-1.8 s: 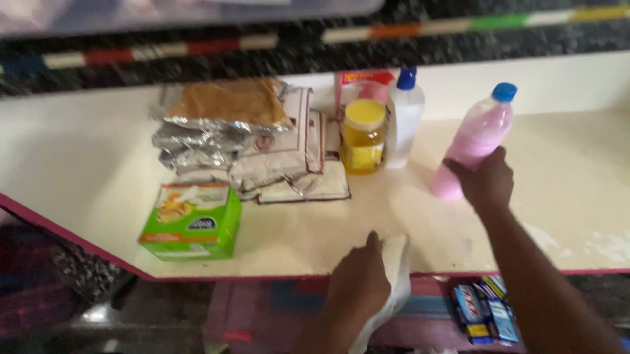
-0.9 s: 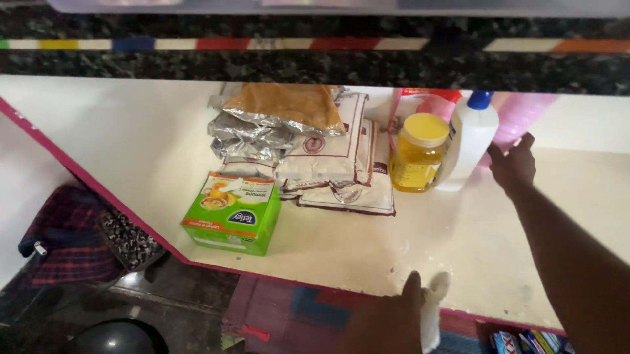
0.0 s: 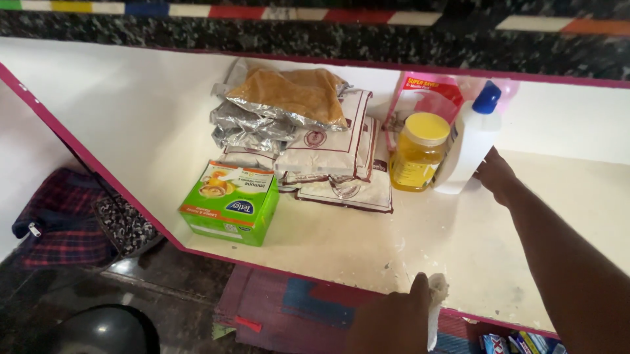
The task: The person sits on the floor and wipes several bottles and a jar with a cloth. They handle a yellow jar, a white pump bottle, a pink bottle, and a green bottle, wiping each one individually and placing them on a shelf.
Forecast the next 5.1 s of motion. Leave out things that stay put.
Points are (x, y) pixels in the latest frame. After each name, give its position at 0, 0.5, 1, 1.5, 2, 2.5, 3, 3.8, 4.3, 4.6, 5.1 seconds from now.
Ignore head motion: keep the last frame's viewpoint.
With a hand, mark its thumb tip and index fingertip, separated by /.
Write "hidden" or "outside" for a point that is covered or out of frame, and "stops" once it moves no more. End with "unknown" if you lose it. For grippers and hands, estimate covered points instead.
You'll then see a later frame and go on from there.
pink bottle with blue cap: (504, 99) (510, 114) stops
beige wiping cloth: (435, 309) (427, 334) (413, 353) outside outside (412, 353) (503, 284) (488, 282) (469, 305) (484, 316) (461, 321)
green Dr. Care bottle with yellow cap: hidden hidden outside outside outside (512, 276) (532, 268) (509, 288) (498, 282) (498, 289) (494, 287)
left hand: (422, 307)/(415, 277) (413, 306)/(416, 282) (421, 314)/(409, 285) (426, 350)/(418, 325) (422, 327)/(404, 296) (411, 289)/(407, 282) (499, 277)/(495, 229) (517, 291)/(496, 247) (492, 310)/(475, 269) (489, 306)/(470, 255) (457, 285)/(455, 267)
right hand: (472, 159)/(475, 137) (510, 208)/(524, 183) outside outside outside (523, 239)/(536, 214) (523, 238)/(521, 202) (486, 255)/(511, 247) (509, 256)/(530, 249) (514, 276)/(494, 248) (494, 311)/(480, 276)

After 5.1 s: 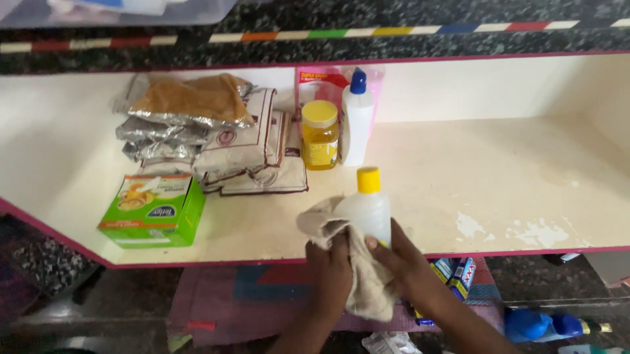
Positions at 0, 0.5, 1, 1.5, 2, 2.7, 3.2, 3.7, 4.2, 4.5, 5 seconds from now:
beige wiping cloth: (356, 258) (355, 249) (321, 241) (317, 261) (321, 245) (327, 239) (339, 242) (340, 248) (354, 260) (355, 256) (374, 267)
green Dr. Care bottle with yellow cap: (369, 224) (357, 254) (352, 256) (358, 281) (355, 269) (349, 264) (341, 247) (354, 234) (352, 230) (351, 230) (375, 211)
left hand: (349, 232)/(347, 219) (368, 229)/(346, 214) (304, 203)/(300, 190) (313, 226)/(320, 209) (304, 214)/(303, 193) (332, 212)/(323, 203) (342, 216)/(329, 199) (339, 215)/(335, 204) (345, 232)/(337, 211) (349, 230)/(337, 212) (355, 234)/(360, 229)
right hand: (373, 243)/(369, 222) (368, 275)/(371, 240) (361, 299)/(359, 264) (367, 313)/(355, 284) (360, 315)/(346, 290) (346, 301)/(351, 281) (362, 282)/(366, 248) (370, 276)/(369, 250) (368, 282)/(368, 240) (353, 287)/(354, 257) (373, 263)/(394, 246)

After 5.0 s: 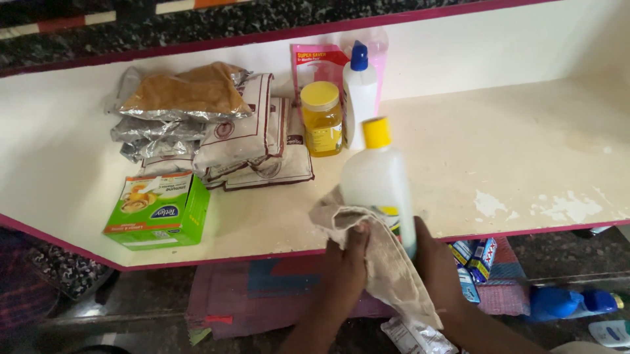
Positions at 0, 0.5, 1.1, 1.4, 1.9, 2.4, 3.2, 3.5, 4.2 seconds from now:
beige wiping cloth: (382, 256) (355, 236) (374, 206) (413, 230) (384, 208) (337, 188) (316, 190) (395, 230) (338, 211)
green Dr. Care bottle with yellow cap: (380, 197) (417, 176) (387, 216) (414, 189) (391, 210) (361, 241) (359, 241) (404, 203) (373, 232)
left hand: (359, 223)/(365, 216) (353, 215)/(357, 211) (391, 243)/(383, 199) (414, 262)/(399, 204) (389, 236)/(379, 188) (345, 198)/(345, 173) (324, 196)/(328, 183) (395, 236)/(378, 206) (342, 208)/(343, 192)
right hand: (380, 251)/(402, 233) (408, 229)/(432, 189) (405, 247)/(399, 223) (417, 229)/(417, 205) (406, 227)/(399, 212) (368, 252)/(363, 232) (363, 248)/(363, 216) (415, 215)/(409, 191) (373, 232)/(380, 219)

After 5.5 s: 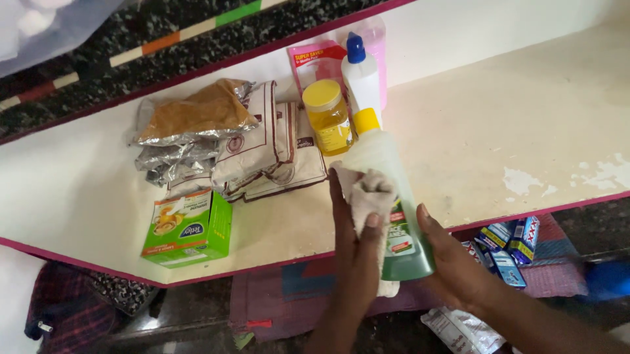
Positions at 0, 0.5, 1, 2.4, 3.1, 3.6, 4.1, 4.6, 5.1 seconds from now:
beige wiping cloth: (371, 205) (416, 221) (356, 188) (388, 212) (425, 232) (436, 236) (431, 241) (420, 238) (409, 246)
green Dr. Care bottle with yellow cap: (391, 202) (392, 196) (370, 231) (390, 209) (417, 189) (418, 203) (440, 180) (448, 183) (407, 187)
left hand: (375, 213)/(337, 175) (435, 251)/(429, 211) (364, 204)/(348, 168) (399, 225)/(365, 190) (445, 260)/(415, 214) (447, 266)/(428, 219) (418, 263)/(419, 211) (419, 257)/(416, 206) (399, 236)/(405, 207)
right hand: (421, 208)/(380, 217) (426, 233)/(414, 221) (394, 249)/(391, 230) (418, 224)/(406, 212) (444, 201)/(412, 208) (443, 213)/(419, 213) (459, 203)/(429, 204) (463, 199)/(429, 200) (424, 230)/(430, 189)

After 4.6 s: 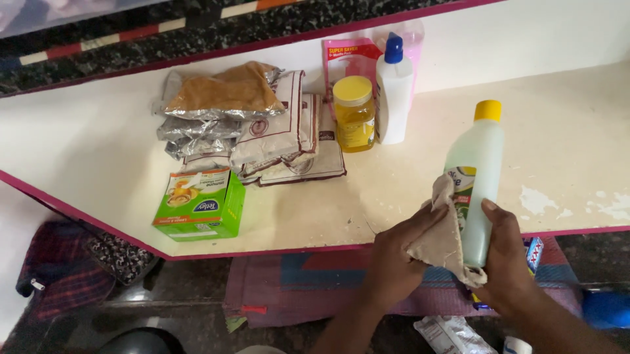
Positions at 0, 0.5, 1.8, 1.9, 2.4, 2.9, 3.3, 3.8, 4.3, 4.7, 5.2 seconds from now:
beige wiping cloth: (441, 236) (427, 243) (348, 223) (335, 225) (342, 232) (333, 230) (347, 230) (441, 249) (417, 249) (389, 245) (388, 241)
green Dr. Care bottle with yellow cap: (475, 187) (432, 186) (379, 246) (373, 257) (371, 249) (374, 261) (380, 254) (428, 190) (402, 193) (392, 222) (415, 217)
left hand: (436, 254)/(443, 204) (420, 232)/(426, 205) (349, 197)/(357, 179) (336, 205)/(351, 190) (335, 196)/(341, 192) (336, 192)/(348, 193) (338, 187)/(366, 184) (477, 268)/(429, 210) (438, 259)/(385, 201) (394, 224)/(341, 187) (381, 211)/(374, 199)
right hand: (487, 204)/(449, 202) (443, 230)/(451, 191) (397, 285)/(395, 253) (402, 288)/(391, 254) (376, 288)/(388, 220) (391, 289)/(387, 263) (391, 282)/(387, 258) (457, 229)/(433, 224) (447, 228)/(422, 223) (430, 247)/(425, 229) (419, 231)/(417, 205)

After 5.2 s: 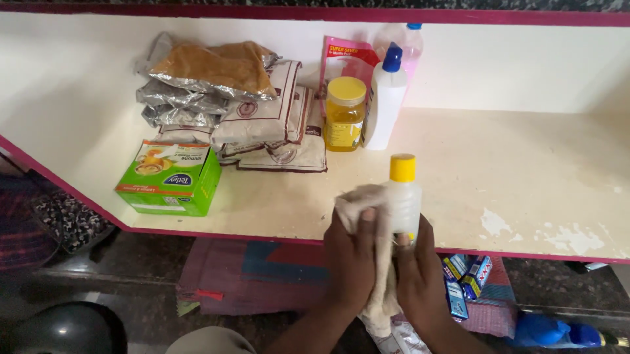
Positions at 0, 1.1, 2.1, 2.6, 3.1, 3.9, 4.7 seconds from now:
beige wiping cloth: (374, 241) (371, 256) (377, 271) (340, 242) (338, 261) (352, 267) (378, 278)
green Dr. Care bottle with yellow cap: (402, 221) (379, 252) (373, 285) (360, 276) (423, 157) (405, 98) (432, 111)
left hand: (373, 211)/(364, 199) (363, 217)/(377, 204) (347, 216)/(336, 188) (309, 178)/(315, 182) (340, 219)/(330, 218) (354, 230)/(344, 233) (398, 235)/(384, 234)
right hand: (404, 235)/(403, 211) (394, 243)/(376, 236) (395, 279)/(386, 239) (349, 286)/(368, 215) (429, 176)/(460, 131) (402, 132)/(413, 97) (604, 308)/(608, 286)

